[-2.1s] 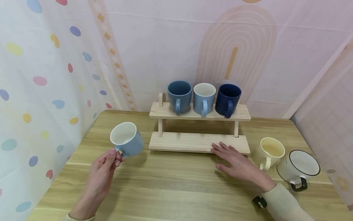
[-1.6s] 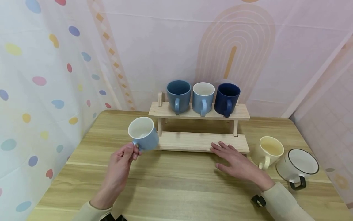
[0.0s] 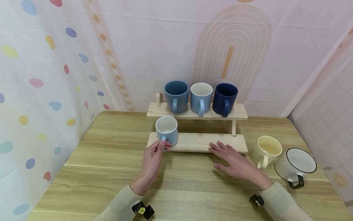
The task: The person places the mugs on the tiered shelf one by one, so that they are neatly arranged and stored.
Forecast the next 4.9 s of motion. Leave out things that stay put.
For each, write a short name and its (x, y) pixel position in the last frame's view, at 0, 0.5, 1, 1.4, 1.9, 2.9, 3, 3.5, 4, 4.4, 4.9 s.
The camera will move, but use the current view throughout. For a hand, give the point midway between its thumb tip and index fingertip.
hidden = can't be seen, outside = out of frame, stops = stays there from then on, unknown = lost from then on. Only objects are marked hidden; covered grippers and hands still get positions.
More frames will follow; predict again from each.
left hand: (160, 143) (162, 142) (157, 142) (142, 131) (144, 117) stops

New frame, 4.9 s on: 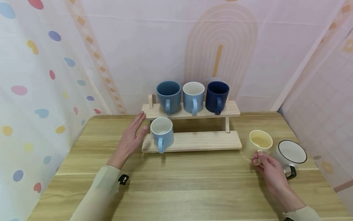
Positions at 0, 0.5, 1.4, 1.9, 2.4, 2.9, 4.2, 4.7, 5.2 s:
pale yellow mug: (258, 144) (259, 140) (241, 136) (226, 134) (210, 134) (200, 132) (188, 130) stops
right hand: (245, 153) (247, 152) (235, 152) (220, 150) (204, 149) (193, 148) (178, 142) (177, 142) (175, 142)

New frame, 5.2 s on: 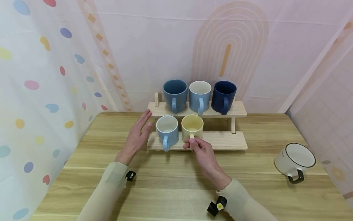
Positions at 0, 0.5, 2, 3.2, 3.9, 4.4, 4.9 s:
right hand: (180, 140) (179, 142) (223, 142) (304, 152) (300, 173) (294, 171) (285, 169)

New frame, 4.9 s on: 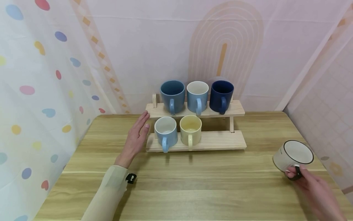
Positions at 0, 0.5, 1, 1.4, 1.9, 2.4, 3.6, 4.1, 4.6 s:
white mug with black rim and handle: (293, 157) (293, 157) (291, 150) (283, 144) (269, 137) (255, 133) (226, 131) (218, 132) (216, 131)
right hand: (285, 167) (286, 168) (284, 164) (277, 159) (262, 154) (249, 151) (217, 148) (210, 146) (209, 143)

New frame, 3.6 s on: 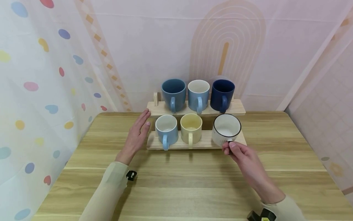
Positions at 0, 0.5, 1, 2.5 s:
white mug with black rim and handle: (226, 130) (218, 130) (216, 130) (215, 128)
right hand: (217, 147) (210, 144) (209, 142) (206, 139)

